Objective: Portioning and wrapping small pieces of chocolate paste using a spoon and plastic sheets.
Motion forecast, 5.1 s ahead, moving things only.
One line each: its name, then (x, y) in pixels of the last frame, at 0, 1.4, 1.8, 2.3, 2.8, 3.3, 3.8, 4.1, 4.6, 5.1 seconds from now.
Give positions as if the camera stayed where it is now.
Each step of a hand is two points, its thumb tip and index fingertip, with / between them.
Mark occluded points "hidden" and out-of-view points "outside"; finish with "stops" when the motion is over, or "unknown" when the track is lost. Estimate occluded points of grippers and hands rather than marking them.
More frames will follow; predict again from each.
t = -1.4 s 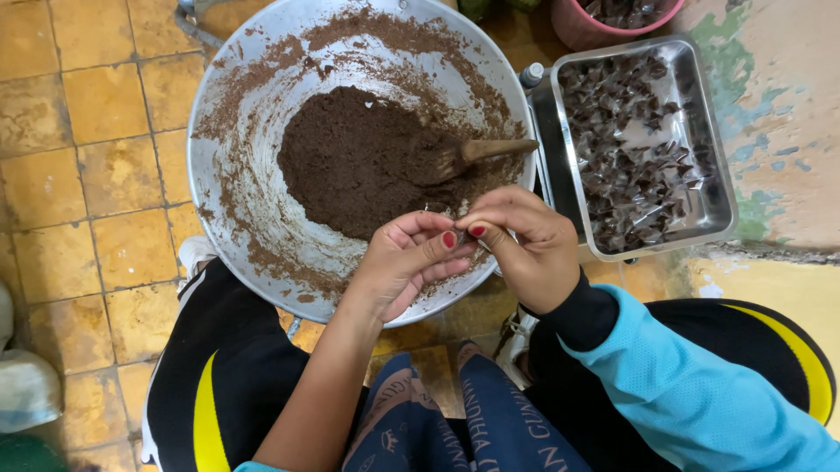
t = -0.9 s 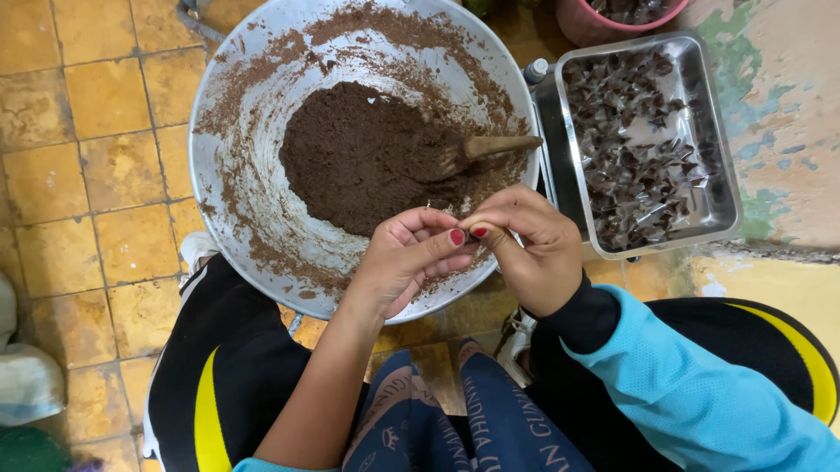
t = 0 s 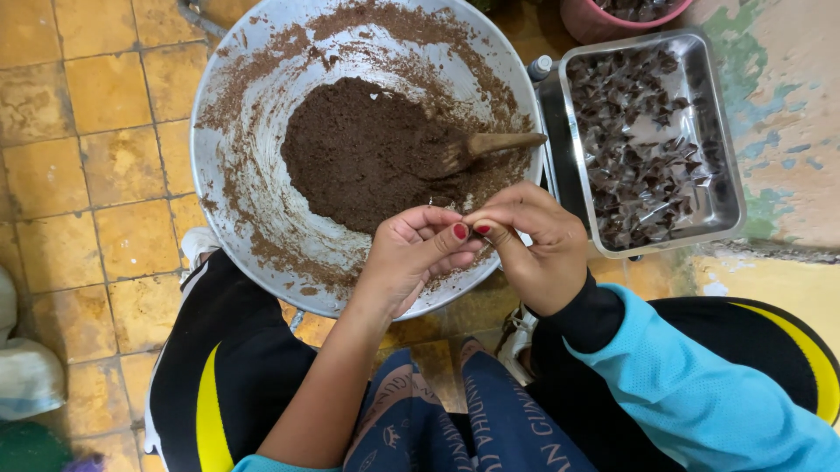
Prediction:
chocolate piece in clear plastic wrap: (471, 232) (469, 213) (467, 216) (462, 206) stops
left hand: (463, 226)/(463, 220) (447, 205)/(446, 201) (452, 208)/(450, 201) (441, 200)/(443, 197) (453, 209)/(447, 201) (449, 207)/(443, 198) (442, 202)/(439, 193) (455, 211)/(445, 201) (454, 209)/(442, 201) (462, 216)/(453, 207)
right hand: (476, 216)/(469, 217) (479, 233)/(472, 196) (475, 232)/(474, 205) (481, 227)/(488, 192) (476, 221)/(485, 215) (470, 224)/(476, 218) (480, 217)/(490, 206) (476, 219)/(484, 210) (472, 223)/(484, 179) (468, 226)/(478, 205)

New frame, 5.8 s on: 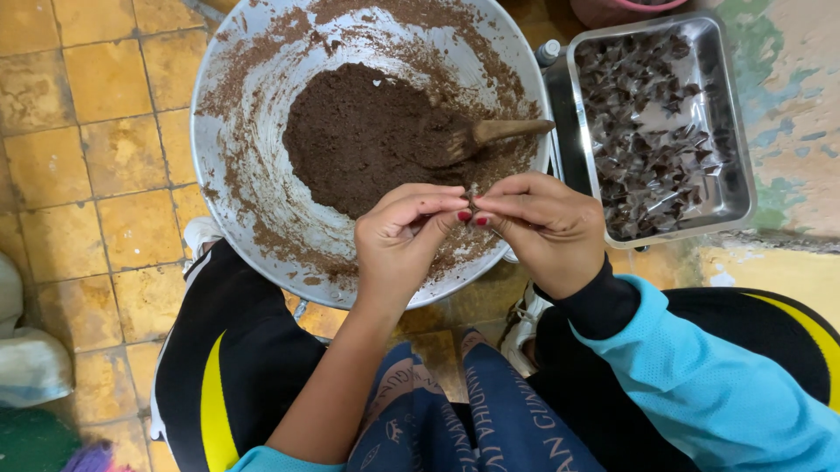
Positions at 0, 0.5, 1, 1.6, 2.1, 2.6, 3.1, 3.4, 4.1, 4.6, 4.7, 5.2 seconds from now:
chocolate piece in clear plastic wrap: (471, 201) (473, 206) (470, 203) (467, 201) (464, 194) (510, 220) (569, 229) hidden hidden hidden hidden hidden
small clear plastic wrapping sheet: hidden hidden hidden hidden hidden hidden hidden hidden hidden (509, 213) (518, 211) (511, 275)
left hand: (469, 209)/(463, 203) (458, 199)/(451, 190) (463, 205)/(456, 196) (461, 202)/(457, 194) (461, 200)/(449, 168) (477, 210)/(479, 184) (470, 282)/(478, 303) (513, 321)/(518, 313) (511, 327)/(517, 319) (512, 324)/(518, 318) (511, 322)/(519, 317) (506, 289)/(479, 242)
right hand: (474, 208)/(477, 200) (476, 218)/(482, 188) (474, 213)/(476, 201) (475, 214)/(478, 190) (478, 235)/(478, 178) (516, 258)/(502, 196) (561, 239)/(572, 221) (631, 203)/(646, 187) (502, 245)/(506, 210) (515, 221)/(514, 220) (529, 211)/(525, 212) (513, 282)/(512, 268)

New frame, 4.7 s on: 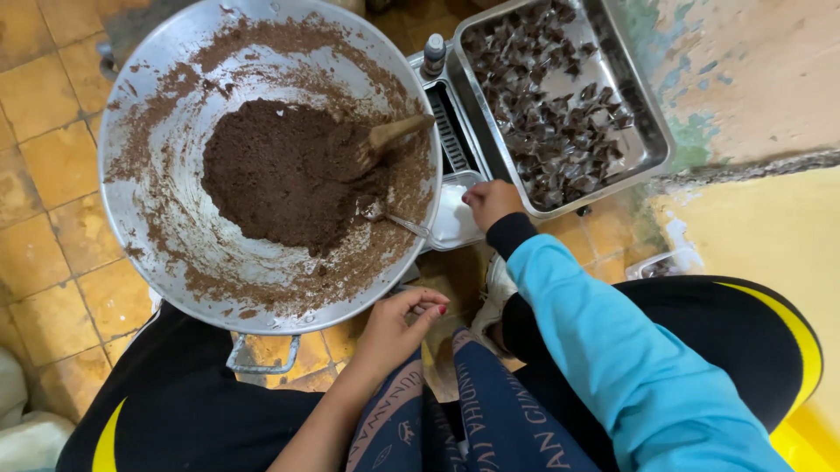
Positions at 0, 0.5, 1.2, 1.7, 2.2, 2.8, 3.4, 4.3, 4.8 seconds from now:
small clear plastic wrapping sheet: (458, 198) (414, 262) (307, 331) (332, 244) (284, 193) (299, 223) (272, 203) (304, 196) (317, 209)
small metal spoon: (398, 220) (398, 220) hidden hidden (391, 217) (370, 212) (344, 206) (337, 158) (333, 162)
left hand: (440, 308)/(447, 301) (408, 277)/(374, 238) (314, 363)/(301, 323) (345, 251)/(321, 207) (262, 199)/(255, 151) (286, 213)/(287, 205) (245, 215)/(264, 187) (287, 217)/(307, 193) (299, 215)/(322, 195)
right hand: (469, 196)/(466, 198) (419, 269)/(417, 256) (305, 307)/(351, 307) (319, 209)/(353, 232) (420, 236)/(429, 229) (349, 217)/(354, 219) (359, 200)/(359, 198) (352, 136)/(353, 157) (351, 142)/(351, 158)

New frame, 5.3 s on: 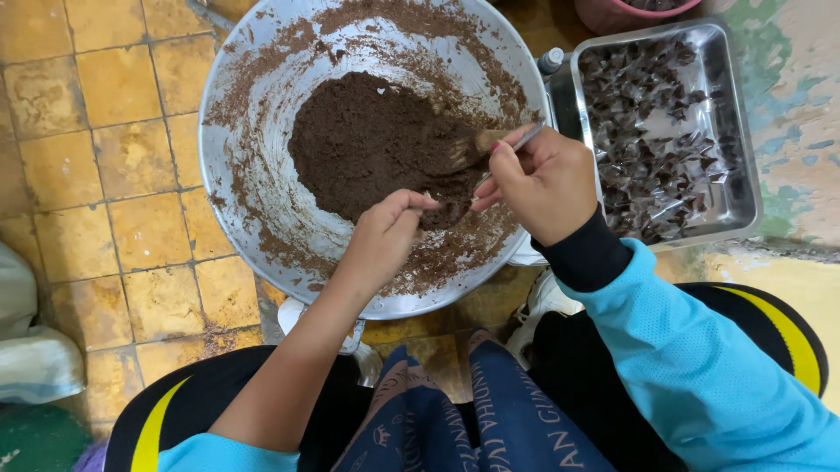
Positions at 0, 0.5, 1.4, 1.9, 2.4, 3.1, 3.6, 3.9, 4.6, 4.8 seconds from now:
small clear plastic wrapping sheet: (428, 205) (427, 209) (414, 191) (422, 196) (426, 199) (428, 200) (431, 198) (430, 202) stops
small metal spoon: (495, 168) (504, 160) (478, 202) (469, 229) stops
left hand: (409, 215)/(433, 208) (409, 217)/(439, 209) (392, 204)/(415, 185) (397, 197)/(423, 183) (401, 197)/(426, 191) (412, 198)/(433, 185) (437, 204)/(439, 188) (441, 203)/(446, 188) (440, 204)/(448, 191) (442, 206)/(453, 193)
right hand: (503, 152)/(496, 161) (507, 131)/(504, 147) (483, 193)/(482, 190) (508, 234)/(499, 215) (475, 222)/(484, 210) (443, 204)/(449, 204) (450, 200)/(452, 201) (451, 198)/(454, 201) (454, 195)/(455, 198) (453, 190)/(456, 178)

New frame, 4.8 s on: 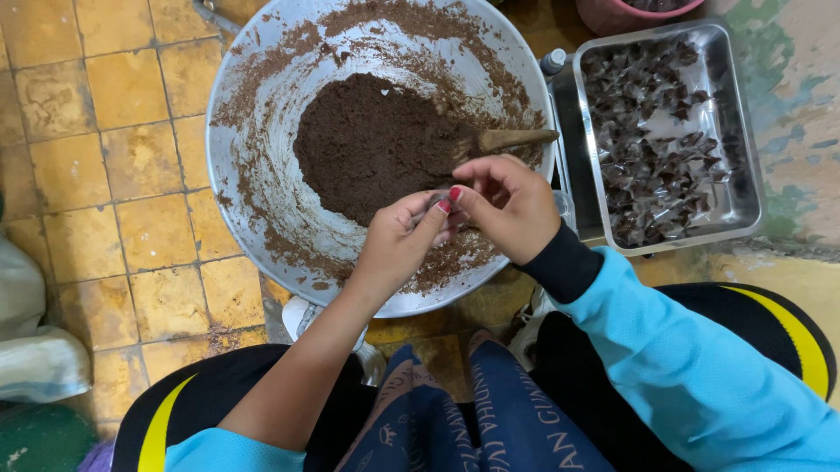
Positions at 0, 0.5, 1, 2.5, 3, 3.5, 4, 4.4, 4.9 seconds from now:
small clear plastic wrapping sheet: (440, 202) (446, 206) (448, 202) (443, 204) (446, 208) (444, 208) (452, 190) (441, 185) (436, 187)
left hand: (447, 203)/(457, 192) (455, 221)/(456, 191) (436, 200)/(443, 197) (432, 204)/(435, 199) (438, 212)/(438, 203) (446, 210)/(442, 198) (456, 212)/(442, 187) (416, 186)/(422, 182) (420, 188)/(427, 183)
right hand: (458, 188)/(460, 177) (454, 195)/(457, 193) (458, 181)/(461, 190) (450, 189)/(452, 198) (448, 193)/(450, 202) (447, 193)/(448, 203) (459, 175)/(464, 181) (444, 236)/(437, 166) (444, 208)/(444, 179)

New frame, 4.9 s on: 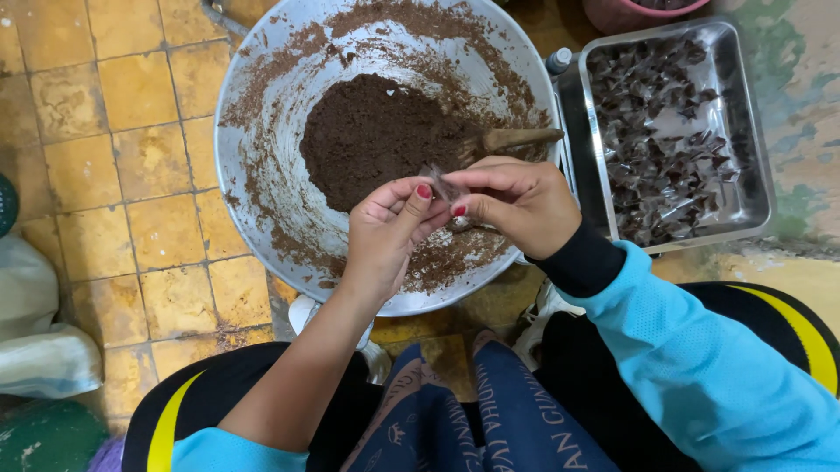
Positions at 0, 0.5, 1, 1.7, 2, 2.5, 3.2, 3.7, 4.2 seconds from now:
small clear plastic wrapping sheet: (440, 187) (444, 188) (443, 187) (448, 189) (446, 190) (455, 200) (459, 205) (459, 215) (470, 215)
left hand: (423, 188)/(431, 184) (438, 193)/(437, 184) (444, 198)/(439, 188) (438, 195)/(435, 185) (440, 197)/(433, 187) (451, 210)/(446, 199) (462, 217)/(444, 183) (452, 219)/(438, 207) (468, 221)/(448, 188)
right hand: (448, 208)/(448, 179) (447, 201)/(450, 181) (449, 191)/(452, 178) (465, 184)/(457, 175) (454, 195)/(452, 180) (458, 203)/(463, 191) (484, 198)/(466, 205) (469, 228)/(470, 200) (471, 212)/(474, 199)

